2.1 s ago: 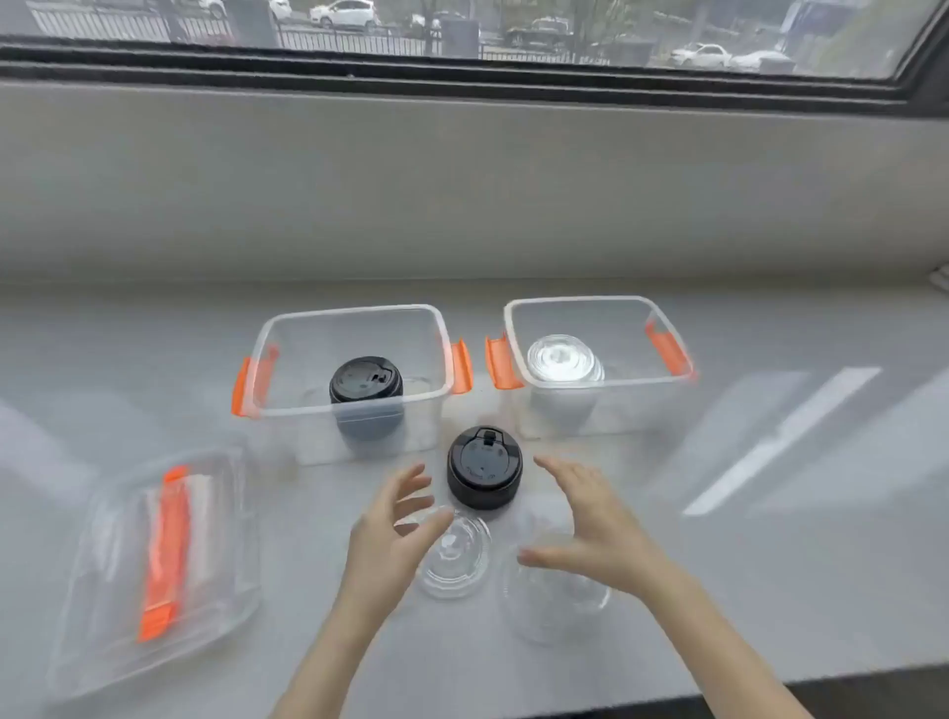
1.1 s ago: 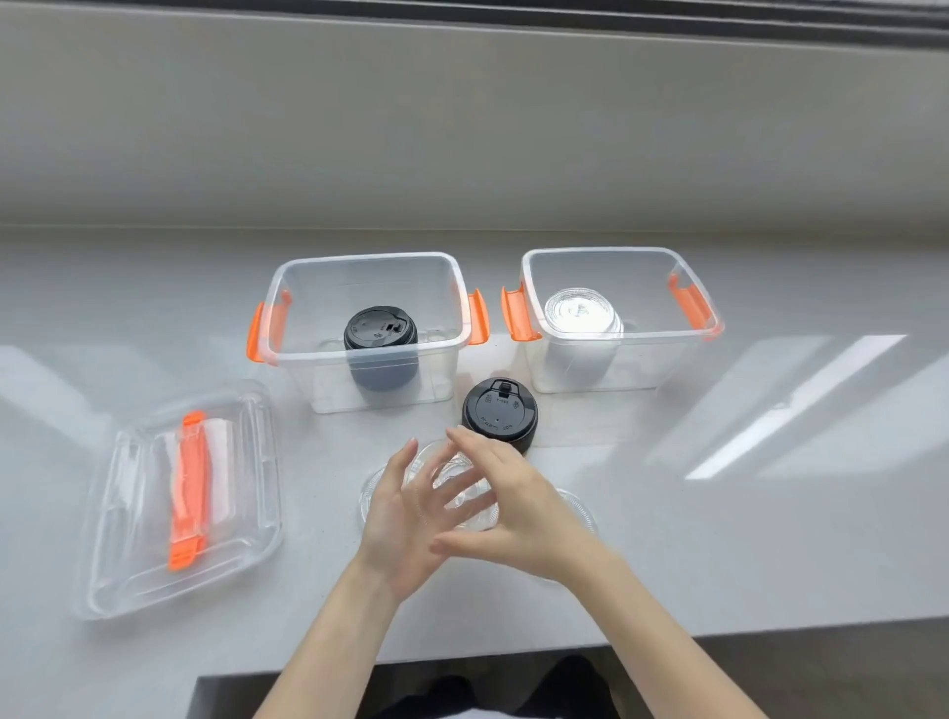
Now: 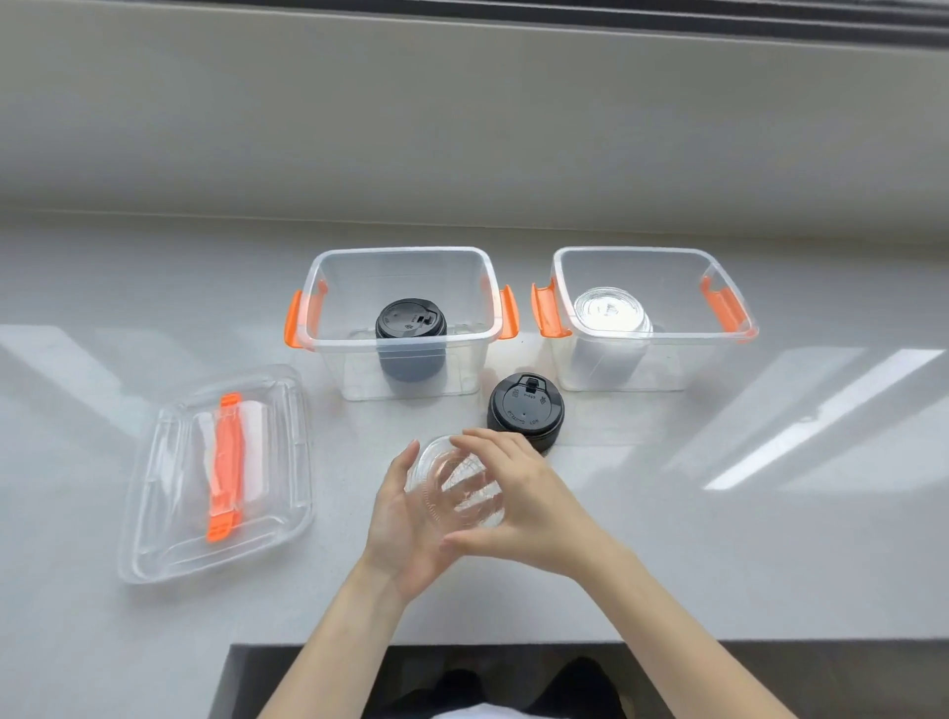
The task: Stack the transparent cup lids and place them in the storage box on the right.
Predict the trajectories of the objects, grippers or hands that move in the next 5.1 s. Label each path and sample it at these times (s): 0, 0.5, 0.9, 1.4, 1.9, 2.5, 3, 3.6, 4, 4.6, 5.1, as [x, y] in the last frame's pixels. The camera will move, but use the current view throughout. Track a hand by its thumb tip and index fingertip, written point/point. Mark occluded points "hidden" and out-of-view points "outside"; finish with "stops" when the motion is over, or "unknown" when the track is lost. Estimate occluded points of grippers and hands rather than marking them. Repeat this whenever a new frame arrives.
transparent cup lid: [452, 482] [339, 495] [335, 494] [320, 498] [375, 485] [377, 506] [479, 448] [624, 317] [642, 272] [630, 294] hidden
transparent cup lid: [424, 484] [424, 484] [407, 477] [409, 453] [378, 477] [379, 502] [475, 450] [614, 322] [637, 275] [626, 298] hidden
transparent cup lid: [492, 482] [492, 482] [492, 482] [492, 482] [492, 482] [481, 491] [475, 448] [611, 321] [635, 274] [624, 299] [620, 302]
left hand: [431, 441]/[481, 453] [310, 462]/[360, 451] [315, 461]/[357, 452] [294, 465]/[338, 454] [345, 447]/[399, 439] [346, 469]/[387, 468] [436, 415]/[492, 414] [584, 294]/[625, 295] [620, 275]/[608, 268] [617, 271]/[582, 281] [565, 265]/[585, 266]
right hand: [436, 542]/[449, 433] [421, 544]/[422, 446] [427, 521]/[426, 429] [404, 493]/[425, 404] [404, 540]/[406, 423] [477, 527]/[463, 456] [463, 507]/[444, 411] [628, 319]/[611, 322] [660, 267]/[656, 266] [644, 287]/[635, 287] [624, 243]/[609, 241]

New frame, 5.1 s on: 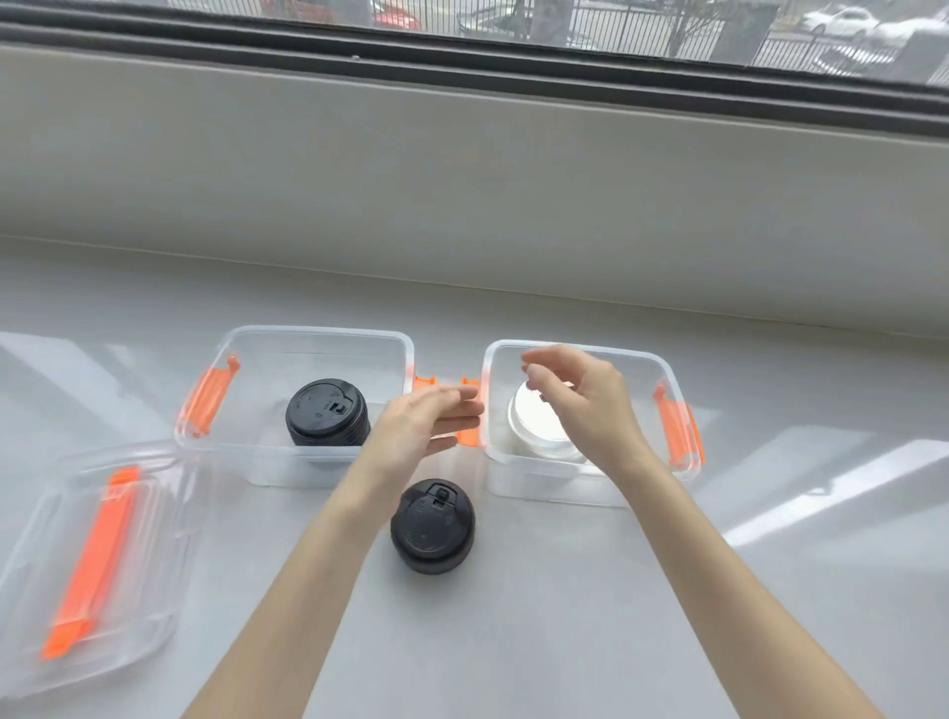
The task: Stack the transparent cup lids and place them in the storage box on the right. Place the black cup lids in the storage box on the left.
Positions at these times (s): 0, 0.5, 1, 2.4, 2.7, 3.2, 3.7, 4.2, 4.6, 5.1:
transparent cup lid: [546, 412] [546, 412] [546, 412] [546, 412] [546, 412] [546, 412] [546, 412] [553, 402] [564, 403] [567, 414]
stack of black cup lids: [433, 525] [434, 524] [403, 534] [321, 394] [328, 396] [323, 395] stops
left hand: [455, 393]/[484, 392] [403, 525]/[385, 505] [356, 531]/[368, 536] [291, 381]/[296, 397] [301, 381]/[310, 383] [298, 366]/[285, 351] [518, 379]/[521, 367] [543, 371]/[562, 388] [551, 380]/[542, 367] [562, 383]/[557, 393]
right hand: [532, 368]/[517, 362] [461, 516]/[471, 513] [434, 512]/[431, 526] [334, 380]/[343, 398] [348, 393]/[344, 395] [358, 362]/[368, 353] [595, 361]/[578, 355] [575, 395]/[572, 412] [599, 411]/[572, 406] [598, 413]/[591, 408]

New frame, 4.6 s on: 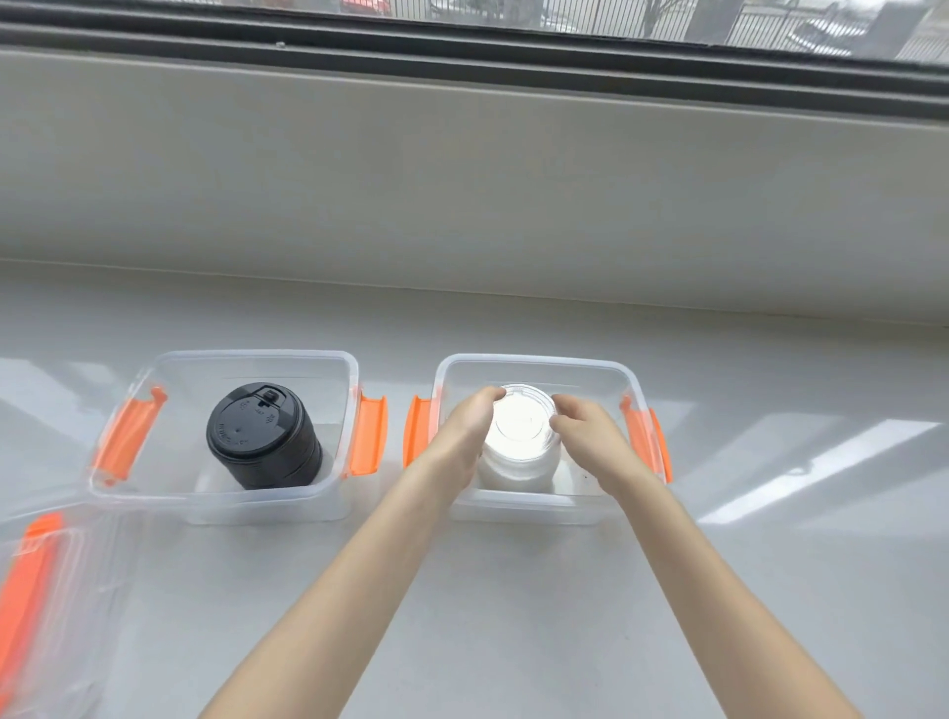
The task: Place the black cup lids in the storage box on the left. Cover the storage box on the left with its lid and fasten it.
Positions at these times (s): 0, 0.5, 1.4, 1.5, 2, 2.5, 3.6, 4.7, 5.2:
clear box lid with orange handle: [24, 608] [24, 608] [24, 608] [24, 608] [32, 616] [24, 616] [221, 407] [255, 417] [244, 418]
left hand: [506, 398]/[497, 384] [519, 401]/[517, 408] [358, 409]/[386, 393] [239, 441]/[271, 423] outside outside [90, 409]/[72, 383] [112, 418]/[119, 403] [99, 420]/[112, 407]
right hand: [560, 428]/[533, 423] [561, 429]/[555, 422] [419, 383]/[401, 366] [332, 413]/[307, 402] [106, 586]/[115, 564] [73, 603]/[70, 613] [204, 489]/[167, 461] [324, 419]/[395, 404] [317, 420]/[340, 404]

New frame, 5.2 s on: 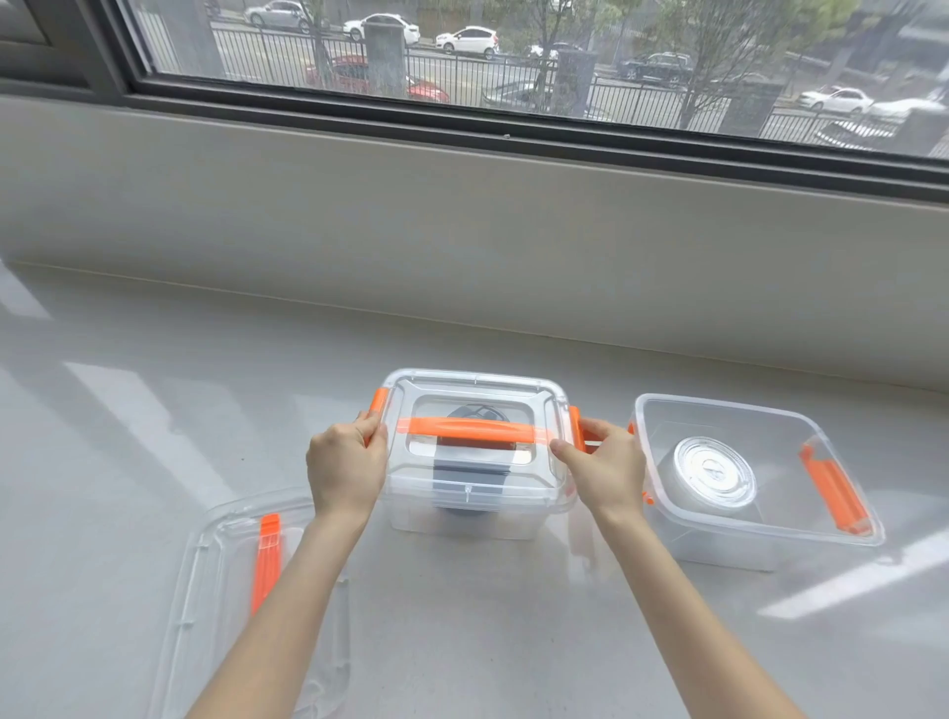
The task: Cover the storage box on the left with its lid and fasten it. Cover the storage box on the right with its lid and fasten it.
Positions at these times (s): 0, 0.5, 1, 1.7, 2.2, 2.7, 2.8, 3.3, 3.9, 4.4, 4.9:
clear box lid with orange handle: [259, 605] [259, 605] [256, 616] [247, 592] [490, 451] [809, 449] [798, 449] [766, 461] [740, 461] [734, 461] [726, 460]
left hand: [374, 422]/[373, 413] [376, 422]/[377, 416] [230, 534]/[211, 513] [189, 601]/[185, 636] [395, 449]/[423, 450] [678, 401]/[676, 390] [683, 436]/[692, 416] [659, 450]/[652, 466] [662, 451]/[655, 464] [633, 439]/[617, 412] [624, 443]/[611, 424]
right hand: [551, 438]/[562, 428] [574, 444]/[570, 407] [371, 551]/[357, 541] [332, 584]/[327, 534] [589, 471]/[577, 427] [857, 549]/[839, 513] [848, 544]/[822, 512] [816, 540]/[800, 520] [831, 474]/[851, 478] [816, 472]/[818, 465] [825, 468]/[808, 440]

